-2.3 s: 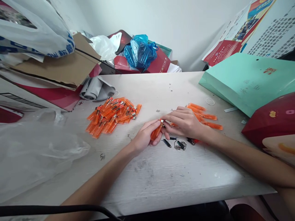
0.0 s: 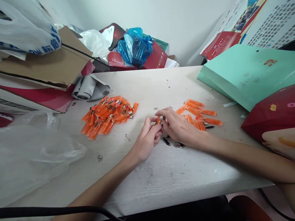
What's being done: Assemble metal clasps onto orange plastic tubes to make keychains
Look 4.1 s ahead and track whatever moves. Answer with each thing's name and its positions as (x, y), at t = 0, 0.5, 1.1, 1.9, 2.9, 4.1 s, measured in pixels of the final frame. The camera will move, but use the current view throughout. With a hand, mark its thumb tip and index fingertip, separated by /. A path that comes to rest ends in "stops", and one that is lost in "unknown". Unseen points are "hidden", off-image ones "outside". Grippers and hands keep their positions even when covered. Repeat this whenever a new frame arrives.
orange plastic tube: (158, 123) (155, 132) (156, 128) (155, 133) (156, 133) (159, 134)
silver metal clasp: (161, 118) (160, 122) (160, 121) hidden (159, 124) hidden
left hand: (162, 124)/(160, 123) (161, 126)/(160, 128) (160, 125)/(158, 134) (162, 126)/(160, 135) (158, 129)/(155, 139) (163, 134)/(153, 138)
right hand: (164, 121)/(157, 118) (164, 124)/(158, 123) (164, 125)/(159, 121) (165, 126)/(160, 124) (167, 130)/(162, 128) (162, 132)/(170, 138)

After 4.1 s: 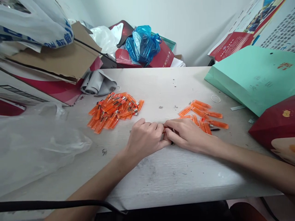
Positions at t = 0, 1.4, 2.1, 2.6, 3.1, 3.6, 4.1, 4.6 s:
orange plastic tube: (164, 132) hidden hidden hidden hidden (160, 123) (155, 128) (155, 128)
left hand: (167, 132)/(157, 136) (174, 135)/(161, 136) (167, 131)/(163, 132) (173, 132)/(163, 134) (163, 127)/(159, 130) (165, 124)/(159, 130) (160, 129)/(158, 132) (160, 132)/(157, 132)
right hand: (167, 131)/(174, 137) (167, 134)/(176, 139) (167, 130)/(176, 135) (169, 131)/(180, 137) (165, 125)/(170, 135) (166, 117)/(172, 128) (170, 114)/(165, 110) (176, 109)/(171, 112)

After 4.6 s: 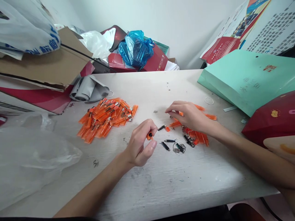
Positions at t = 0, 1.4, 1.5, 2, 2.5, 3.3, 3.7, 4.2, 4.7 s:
orange plastic tube: (149, 136) (157, 130) (156, 130) (158, 131) (158, 131) (154, 130) (154, 129) stops
left hand: (154, 140)/(152, 139) (161, 131)/(161, 129) (161, 130)/(162, 130) (162, 132)/(162, 133) (162, 132)/(163, 133) (160, 129)/(161, 133) (155, 130)/(155, 137) (157, 130)/(158, 134) (158, 131)/(160, 134)
right hand: (171, 114)/(166, 116) (174, 112)/(170, 115) (174, 112)/(170, 114) (173, 112)/(168, 114) (175, 112)/(172, 114) (171, 112)/(174, 115) (160, 128)/(163, 132) (161, 126)/(164, 130) (161, 125)/(162, 130)

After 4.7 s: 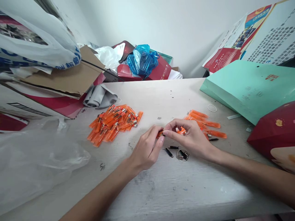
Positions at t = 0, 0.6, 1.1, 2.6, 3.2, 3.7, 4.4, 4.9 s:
orange plastic tube: (160, 133) (158, 132) (158, 136) (153, 133) (154, 134) stops
silver metal clasp: (180, 157) (180, 157) (180, 157) (180, 157) (180, 157) (180, 157) (182, 155) (179, 144)
left hand: (162, 137)/(164, 140) (161, 133)/(163, 139) (158, 131)/(158, 142) (160, 131)/(157, 133) (161, 132)/(159, 134) (162, 132)/(159, 134) (162, 132)/(160, 135) (164, 133)/(160, 136)
right hand: (165, 131)/(166, 136) (165, 134)/(160, 135) (164, 142)/(157, 145) (173, 137)/(172, 139) unknown

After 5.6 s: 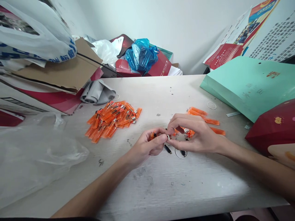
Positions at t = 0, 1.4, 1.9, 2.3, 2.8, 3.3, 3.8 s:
orange plastic tube: (153, 136) (161, 141) (161, 141) (161, 141) (161, 141) (160, 138) (157, 138)
silver metal clasp: (168, 138) (164, 137) (164, 137) (164, 137) (164, 137) (163, 134) (163, 130)
left hand: (168, 136)/(168, 139) (165, 147)/(164, 149) (166, 146)/(164, 148) (166, 147)/(165, 148) (166, 145)/(164, 149) (167, 141)/(162, 149) (166, 136)/(162, 146)
right hand: (169, 142)/(170, 138) (171, 141)/(159, 139) (172, 141)/(159, 140) (171, 142)/(162, 140) (171, 142)/(162, 140) (166, 138)/(161, 135) (166, 133)/(165, 129)

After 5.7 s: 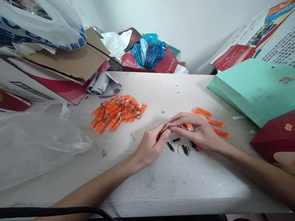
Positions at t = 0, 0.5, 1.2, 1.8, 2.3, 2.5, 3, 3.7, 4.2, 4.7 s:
orange plastic tube: (161, 133) (158, 126) (157, 129) (160, 132) (161, 132) (160, 133) (157, 130) (158, 130) (163, 129) (165, 128)
silver metal clasp: (166, 126) (162, 120) (162, 120) (167, 124) (167, 123) (167, 123) (162, 120) (164, 122) (168, 123) (168, 123)
small black stick part: (176, 140) (176, 140) (176, 135) (176, 121) (175, 122) (176, 121) (172, 135) (174, 135) stops
small red plastic cap: hidden hidden hidden (178, 131) (178, 131) (178, 131) (177, 130) (175, 128) (176, 123) (174, 123)
left hand: (170, 130)/(171, 136) (162, 120)/(161, 125) (162, 118)/(159, 131) (166, 122)/(167, 128) (167, 123)/(165, 128) (165, 122)/(164, 128) (164, 120)/(160, 127) (165, 121)/(161, 127) (168, 124)/(167, 128) (168, 125)/(167, 129)
right hand: (173, 130)/(167, 127) (176, 144)/(179, 149) (175, 139)/(174, 139) (175, 126)/(172, 120) (174, 127)/(176, 122) (175, 126)/(176, 121) (173, 136)/(171, 135) (174, 134)/(173, 133) (174, 129)/(177, 128) (172, 128)/(171, 128)

